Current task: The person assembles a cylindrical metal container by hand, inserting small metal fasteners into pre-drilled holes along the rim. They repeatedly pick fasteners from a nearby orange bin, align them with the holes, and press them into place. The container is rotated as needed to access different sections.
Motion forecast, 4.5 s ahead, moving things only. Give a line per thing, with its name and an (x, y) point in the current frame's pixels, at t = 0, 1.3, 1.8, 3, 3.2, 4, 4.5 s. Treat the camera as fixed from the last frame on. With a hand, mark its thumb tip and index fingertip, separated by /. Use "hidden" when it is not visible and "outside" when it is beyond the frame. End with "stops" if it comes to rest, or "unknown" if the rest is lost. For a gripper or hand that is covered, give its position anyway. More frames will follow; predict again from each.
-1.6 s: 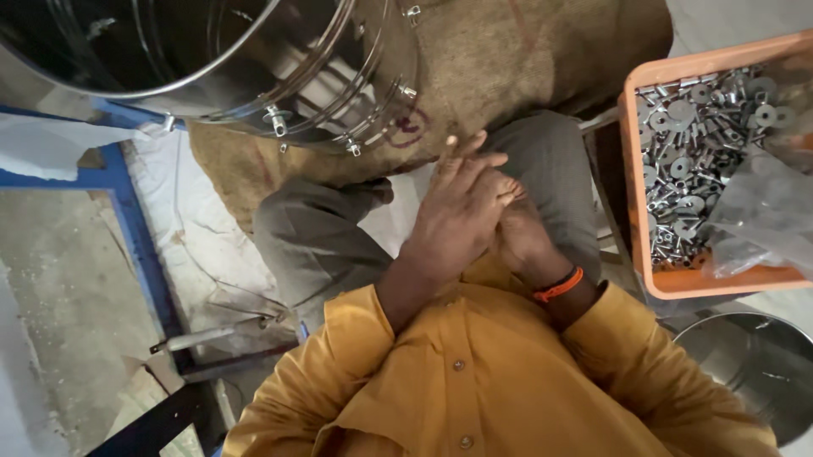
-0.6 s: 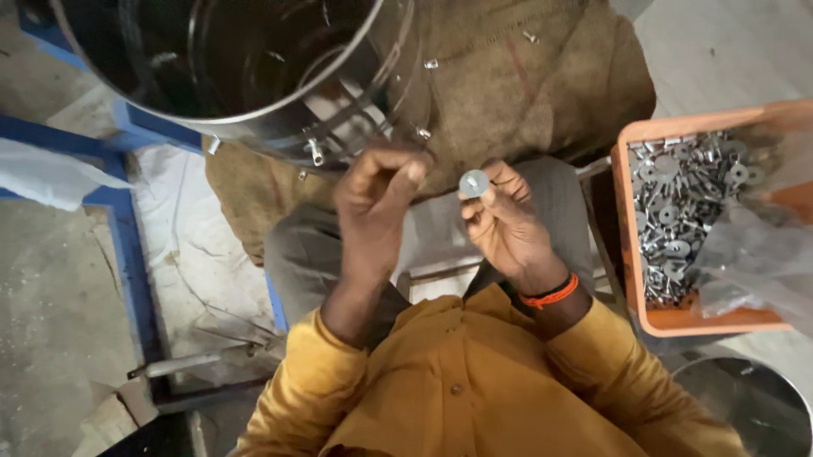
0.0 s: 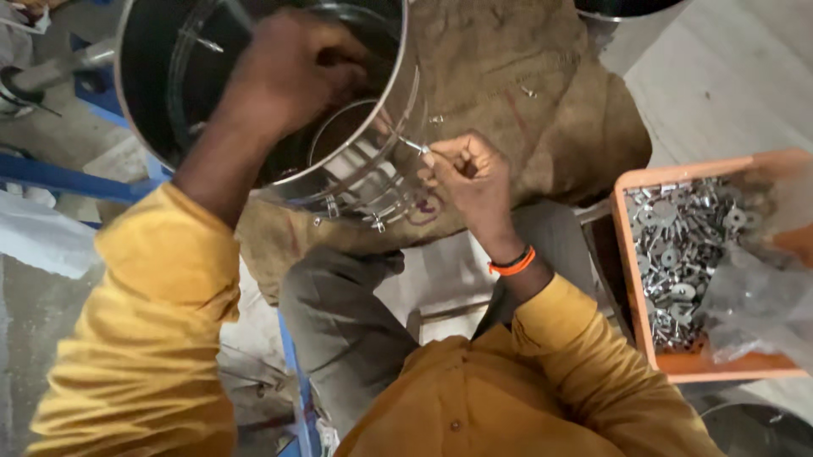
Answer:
metal lug with washer: (414, 146) (412, 145) (400, 129) (401, 142) (412, 134) (410, 143) (401, 151)
left hand: (356, 72)/(366, 53) (395, 126)/(407, 122) (397, 137)/(403, 127) (406, 117)/(418, 108) (404, 122)/(412, 120) (401, 135)/(405, 135) (399, 135)/(404, 128)
right hand: (430, 153)/(435, 150) (426, 143)/(421, 141) (407, 140)/(415, 160) (415, 162)/(415, 129) (408, 140)/(419, 163) (409, 142)/(419, 171) (409, 161)/(414, 151)

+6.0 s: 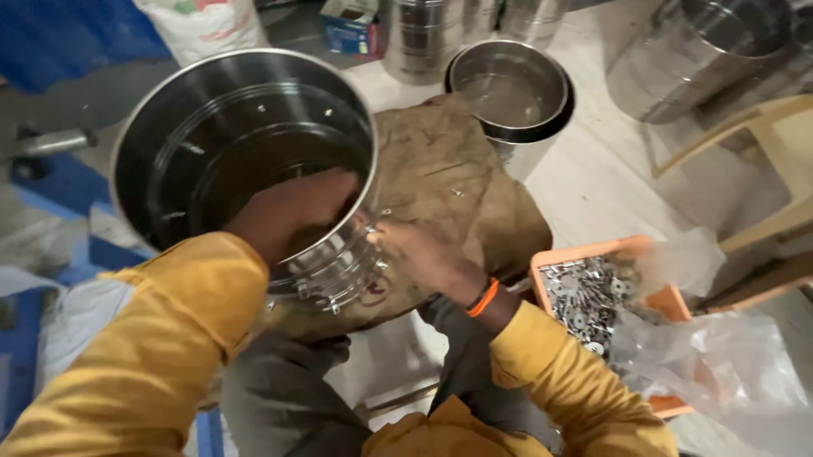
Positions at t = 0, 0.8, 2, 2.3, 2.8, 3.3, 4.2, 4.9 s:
metal lug with washer: (370, 230) (388, 231) (392, 230) (393, 231) (380, 233) (353, 238) (333, 249) (331, 249)
left hand: (360, 226)/(358, 213) (358, 228)/(367, 227) (352, 225)/(348, 216) (352, 225)/(347, 208) (356, 235)/(372, 223) (354, 222)/(356, 206) (347, 219)/(362, 206) (353, 228)/(365, 208)
right hand: (378, 245)/(377, 237) (372, 241)/(377, 234) (371, 242)/(383, 244) (373, 244)/(379, 242) (374, 225)/(376, 254) (373, 244)/(379, 232) (371, 245)/(385, 238) (374, 248)/(393, 236)

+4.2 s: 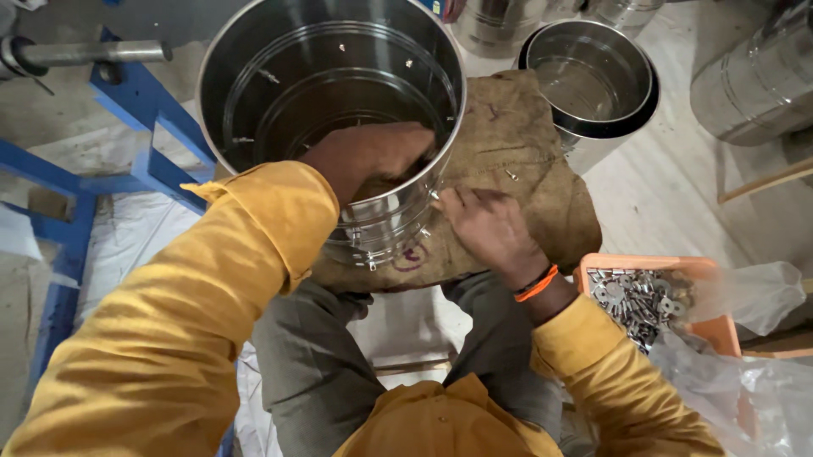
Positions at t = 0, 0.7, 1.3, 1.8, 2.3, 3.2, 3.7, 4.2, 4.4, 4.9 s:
steel cylindrical drum shell: (334, 124) (334, 124) (334, 124) (334, 124) (334, 124) (334, 124) (371, 139) (393, 130) (396, 147) (384, 139)
metal lug with washer: (434, 194) (431, 194) (450, 193) (435, 189) (435, 185) (422, 238) stops
left hand: (413, 175)/(429, 165) (418, 185)/(432, 167) (436, 178)/(445, 158) (423, 177)/(437, 162) (435, 167)/(443, 150) (352, 227)/(321, 203) (337, 199)/(306, 203) (346, 182)/(326, 194) (349, 201)/(318, 226) (350, 183)/(313, 214)
right hand: (436, 206)/(451, 200) (438, 209)/(459, 200) (455, 186)/(450, 206) (437, 200)/(459, 199) (442, 186)/(434, 211) (484, 326)/(480, 329) (548, 328)/(540, 324) (708, 314)/(713, 307) (673, 289)/(672, 282) (618, 267)/(630, 263)

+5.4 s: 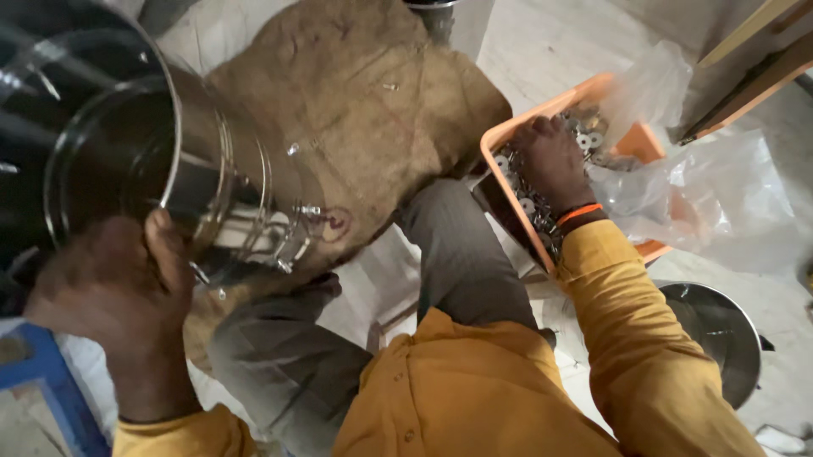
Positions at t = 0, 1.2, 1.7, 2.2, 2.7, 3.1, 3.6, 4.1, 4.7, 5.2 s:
steel cylindrical drum shell: (146, 159) (75, 162) (118, 161) (152, 166) (184, 157) (199, 158) (199, 156) (200, 168) (216, 155) (238, 174)
left hand: (151, 218)/(141, 269) (156, 151)/(113, 123) (152, 154)/(116, 145) (140, 169)/(117, 166) (158, 160)/(132, 146) (157, 159)/(126, 137) (154, 161)/(130, 142) (147, 167)/(133, 162) (158, 176)/(135, 156) (414, 271)/(409, 245)
right hand: (523, 147)/(523, 137) (520, 153)/(519, 140) (525, 166)/(528, 162) (486, 163)/(473, 155) (590, 108)/(590, 122) (559, 148)/(555, 139) (570, 152)/(567, 148) (549, 171)/(553, 162) (576, 162)/(598, 167) (450, 237)/(434, 214)

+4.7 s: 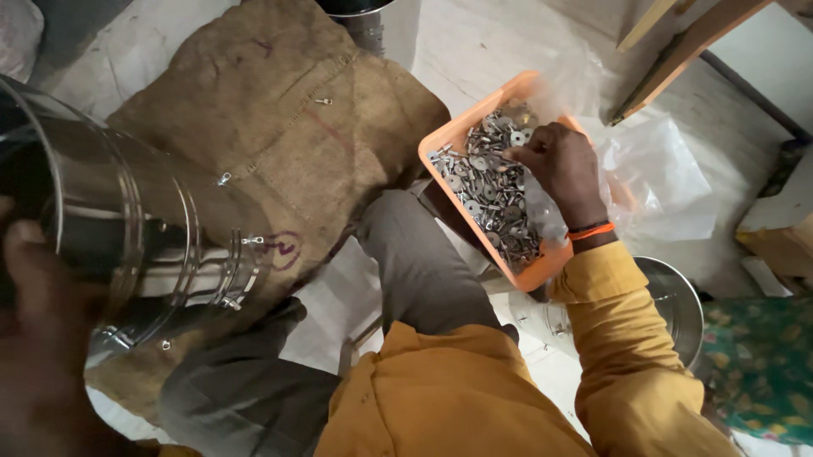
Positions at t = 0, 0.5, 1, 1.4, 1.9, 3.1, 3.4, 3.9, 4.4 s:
steel cylindrical drum shell: (99, 222) (129, 243) stops
round metal washer: hidden (393, 265) (334, 282) (302, 272) (306, 292) hidden hidden hidden hidden
left hand: (37, 254)/(7, 233) (367, 294)/(358, 267) (332, 282)/(332, 278) (303, 274)/(300, 266) (301, 282)/(306, 287) (343, 303)/(348, 309) (343, 306)/(348, 312) (342, 306)/(349, 306) (333, 317)/(342, 303)
right hand: (514, 155)/(536, 157) (396, 255)/(376, 233) (385, 278)/(366, 254) (399, 276)/(383, 256) (489, 185)/(471, 171) (485, 168)/(481, 160) (489, 172)/(488, 167) (512, 159)/(513, 148) (489, 150)/(478, 146)

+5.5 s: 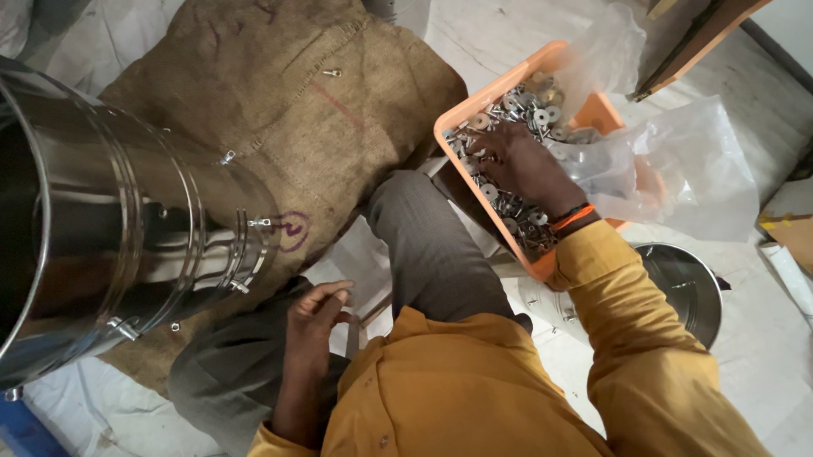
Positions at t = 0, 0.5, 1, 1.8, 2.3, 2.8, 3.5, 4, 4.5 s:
round metal washer: hidden (350, 293) (363, 275) (371, 278) (364, 287) hidden hidden hidden hidden
left hand: (343, 294)/(351, 285) (345, 290)/(348, 291) (361, 278)/(363, 275) (367, 282)/(367, 268) (362, 285)/(364, 282) (379, 288)/(367, 295) (385, 282)/(368, 292) (354, 285)/(344, 280) (350, 293)/(345, 286)
right hand: (478, 166)/(475, 149) (488, 173)/(481, 148) (395, 279)/(387, 268) (375, 287)/(378, 267) (390, 286)/(370, 273) (380, 308)/(372, 304) (390, 309)/(371, 268) (511, 110)/(505, 117) (522, 80)/(526, 76)

